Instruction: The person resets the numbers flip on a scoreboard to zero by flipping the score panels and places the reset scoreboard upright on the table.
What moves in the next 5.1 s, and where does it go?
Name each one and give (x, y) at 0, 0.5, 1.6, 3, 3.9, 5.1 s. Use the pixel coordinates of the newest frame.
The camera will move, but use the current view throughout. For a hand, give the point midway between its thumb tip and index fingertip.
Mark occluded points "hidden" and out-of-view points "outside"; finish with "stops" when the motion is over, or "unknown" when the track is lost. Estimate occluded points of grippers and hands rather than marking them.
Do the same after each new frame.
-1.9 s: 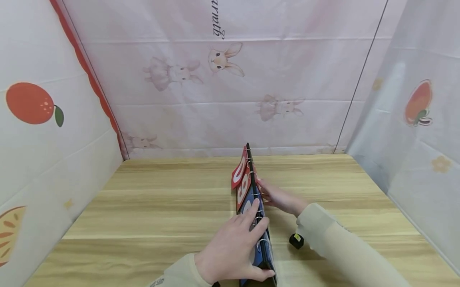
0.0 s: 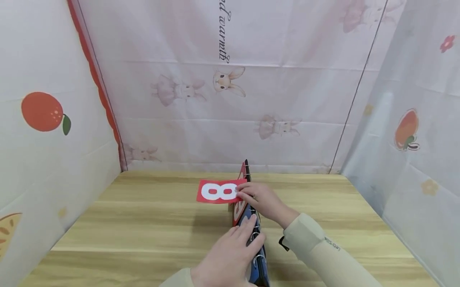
red number card 8: (219, 191) (238, 207) (238, 207) hidden hidden hidden
red number card 7: hidden (256, 200) (250, 173) (237, 205) (237, 205) hidden
red number card 6: hidden hidden hidden (256, 201) (266, 181) (235, 204)
right hand: (234, 191) (249, 197) (247, 172) (250, 199) (268, 179) (248, 184)

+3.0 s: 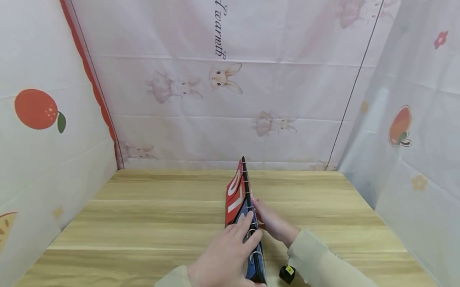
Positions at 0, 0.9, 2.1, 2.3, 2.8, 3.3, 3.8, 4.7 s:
red number card 6: (254, 199) (264, 180) (232, 203) (233, 204) (233, 204) (233, 204) (233, 204) hidden
red number card 5: hidden hidden hidden hidden (256, 193) (252, 166) (218, 192) (232, 204)
right hand: (248, 198) (265, 177) (246, 183) (254, 188) (256, 193) (250, 170) (230, 188) (252, 192)

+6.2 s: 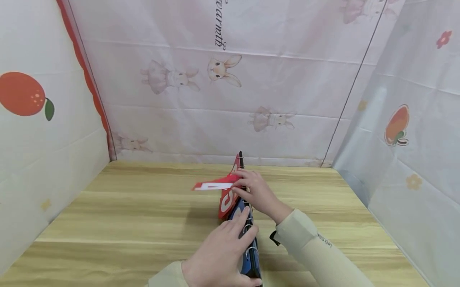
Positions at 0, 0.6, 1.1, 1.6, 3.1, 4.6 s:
red number card 4: (216, 185) (231, 200) (231, 200) (231, 200) hidden hidden
red number card 3: hidden hidden (253, 188) (263, 179) (226, 197) (233, 203)
right hand: (229, 190) (248, 188) (250, 189) (262, 176) (231, 169) (255, 164)

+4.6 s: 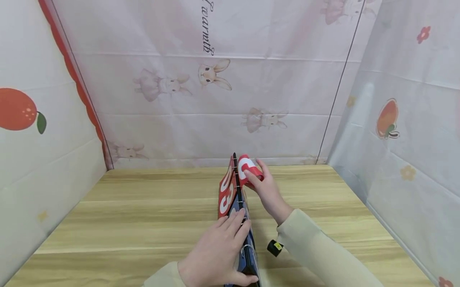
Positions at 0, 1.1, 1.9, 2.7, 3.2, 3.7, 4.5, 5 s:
red number card 2: (249, 169) (223, 203) stops
red number card 1: hidden hidden (246, 189) (249, 189) (250, 189) (254, 184) (256, 173) (255, 170)
right hand: (247, 164) (244, 185) (241, 193) (245, 191) (250, 190) (256, 184) (258, 170) (256, 166)

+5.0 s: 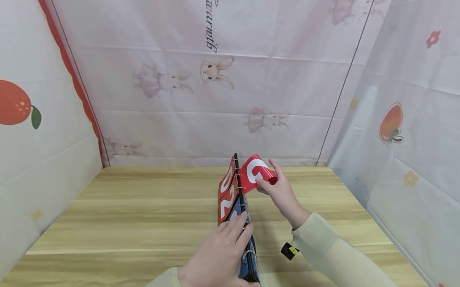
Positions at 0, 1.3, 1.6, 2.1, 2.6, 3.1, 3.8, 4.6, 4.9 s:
red number card 1: (257, 171) (225, 168) (221, 172) (213, 202) (225, 205) stops
right hand: (259, 168) (223, 168) (216, 175) (217, 176) (228, 170) (245, 191) (239, 202) (241, 199) (241, 199)

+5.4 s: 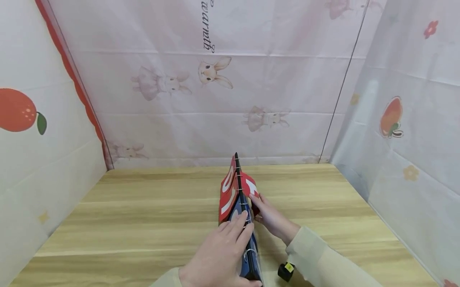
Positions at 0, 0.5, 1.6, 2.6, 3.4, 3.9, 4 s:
red number card 0: (250, 187) (254, 185) (257, 174) (239, 158) (223, 203) stops
left hand: (254, 251) (254, 252) (253, 251) (253, 251) (255, 253) (255, 266) (254, 266)
right hand: (248, 192) (257, 187) (258, 172) (240, 163) (228, 189) (240, 190) (245, 199)

